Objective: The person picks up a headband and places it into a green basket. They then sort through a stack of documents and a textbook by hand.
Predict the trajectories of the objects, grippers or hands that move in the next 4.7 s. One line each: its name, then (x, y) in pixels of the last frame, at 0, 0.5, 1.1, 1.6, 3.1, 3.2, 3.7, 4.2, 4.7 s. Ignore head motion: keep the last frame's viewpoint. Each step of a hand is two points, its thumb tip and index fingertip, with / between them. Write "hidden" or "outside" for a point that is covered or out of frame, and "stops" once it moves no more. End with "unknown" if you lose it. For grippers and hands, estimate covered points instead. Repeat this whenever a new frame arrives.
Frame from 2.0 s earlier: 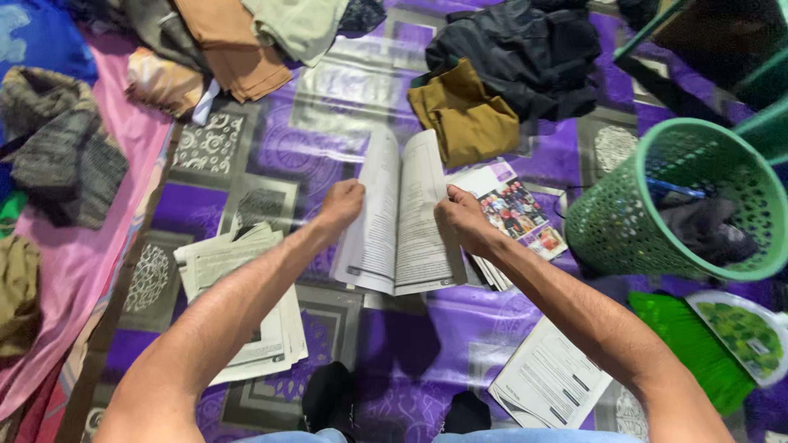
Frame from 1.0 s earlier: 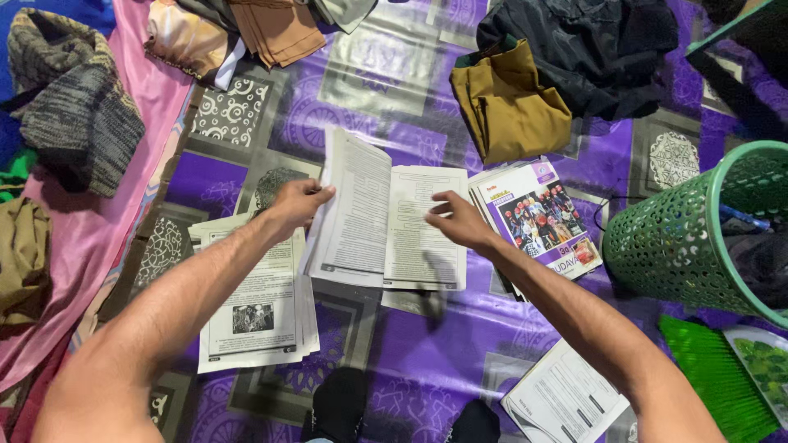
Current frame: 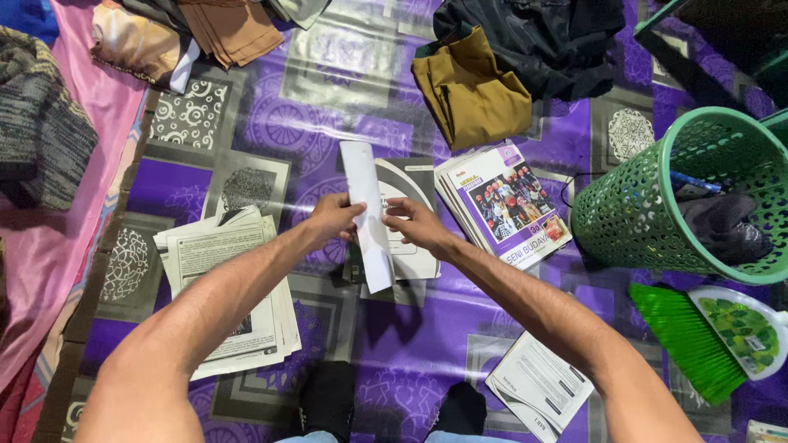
teal and white textbook: (387, 221) (358, 213) (356, 215) (360, 217) (372, 218) (365, 219) (337, 208) (335, 211) (352, 217)
left hand: (363, 205)/(365, 209) (287, 198)/(284, 201) (283, 203)/(281, 208) (307, 203)/(305, 201) (354, 219)/(347, 210) (343, 220)/(335, 215) (263, 206)/(254, 193) (250, 204)/(248, 197) (295, 206)/(303, 206)
right hand: (386, 218)/(390, 204) (426, 239)/(437, 221) (433, 226)/(445, 210) (430, 227)/(437, 221) (364, 255)/(362, 225) (367, 255)/(367, 227) (391, 273)/(379, 238) (388, 273)/(378, 238) (396, 263)/(390, 226)

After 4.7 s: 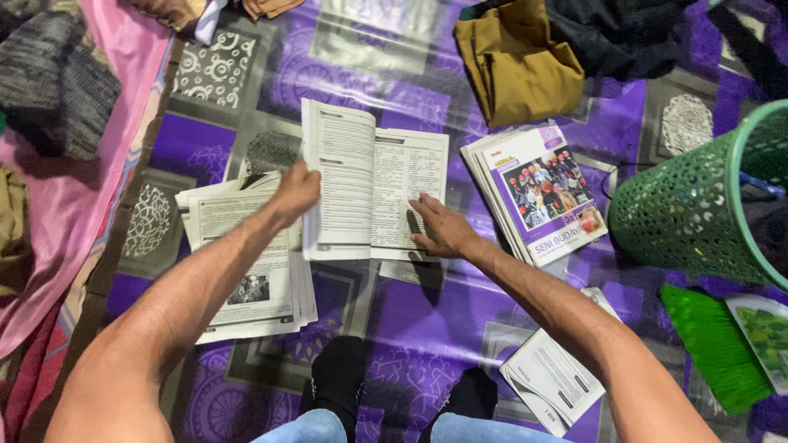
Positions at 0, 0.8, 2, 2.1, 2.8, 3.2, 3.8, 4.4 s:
teal and white textbook: (374, 188) (400, 201) (405, 201) (406, 202) (425, 186) (429, 173) (435, 159) (497, 70)
left hand: (317, 172)/(325, 173) (427, 210)/(422, 209) (374, 188)/(347, 176) (370, 183)/(346, 177) (418, 175)/(417, 161) (398, 164)/(397, 142) (405, 150)/(403, 138) (452, 33)/(453, 18)
right hand: (415, 239)/(412, 201) (434, 228)/(446, 205) (439, 239)/(451, 208) (439, 239)/(451, 208) (444, 195)/(443, 203) (454, 182)/(451, 184) (460, 174)/(454, 174) (532, 127)/(519, 124)

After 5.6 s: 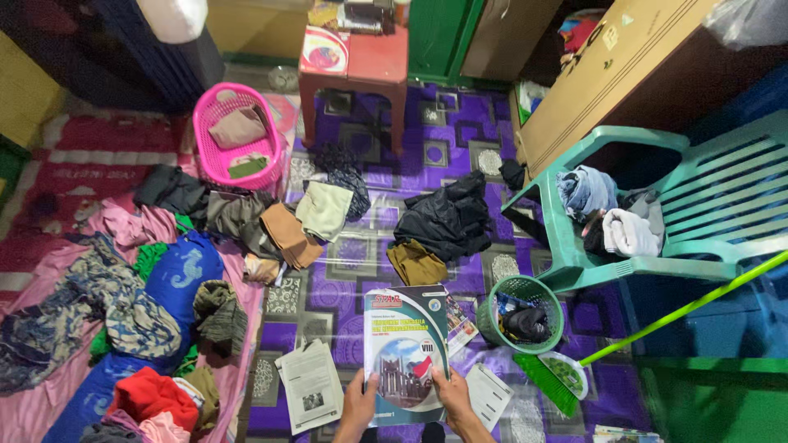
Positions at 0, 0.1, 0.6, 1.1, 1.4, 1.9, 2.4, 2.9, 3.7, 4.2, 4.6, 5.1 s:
teal and white textbook: (406, 353) (404, 349) (383, 313) (386, 271) (376, 215) (360, 138) (343, 105) (304, 67) (311, 43) (323, 11) (326, 15) (322, 25)
left hand: (377, 372)/(377, 372) (372, 367)/(370, 364) (346, 318)/(345, 315) (350, 282)/(349, 282) (341, 232)/(340, 236) (336, 171)/(333, 179) (323, 144)/(323, 152) (289, 119)/(287, 125) (297, 98)/(299, 107) (310, 62)/(309, 66) stops
right hand: (432, 365)/(425, 362) (432, 358)/(425, 356) (417, 321)/(413, 322) (417, 296)/(407, 300) (406, 247)/(396, 247) (394, 182)/(387, 187) (379, 162)/(375, 166) (345, 125)/(347, 130) (347, 103)/(350, 107) (355, 66)/(358, 71) (357, 61)/(359, 67) (350, 67)/(353, 71)

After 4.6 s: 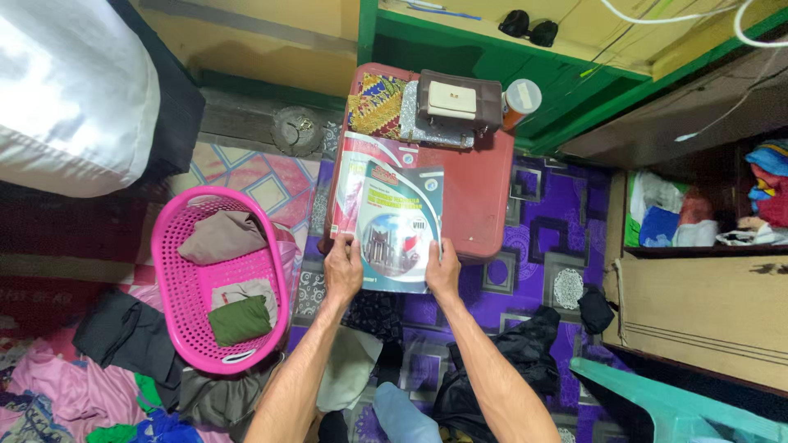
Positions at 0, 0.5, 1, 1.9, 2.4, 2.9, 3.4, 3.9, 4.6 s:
teal and white textbook: (398, 228) (379, 191) (375, 184) (373, 201) stops
left hand: (356, 242)/(353, 241) (347, 213)/(342, 210) (336, 209)/(330, 201) (328, 284)/(313, 268) (338, 351)/(326, 329) outside/(351, 428) outside outside outside
right hand: (434, 243)/(434, 244) (412, 212)/(415, 212) (403, 213)/(412, 211) (457, 322)/(473, 313) (462, 390)/(489, 374) outside/(504, 432) outside outside outside

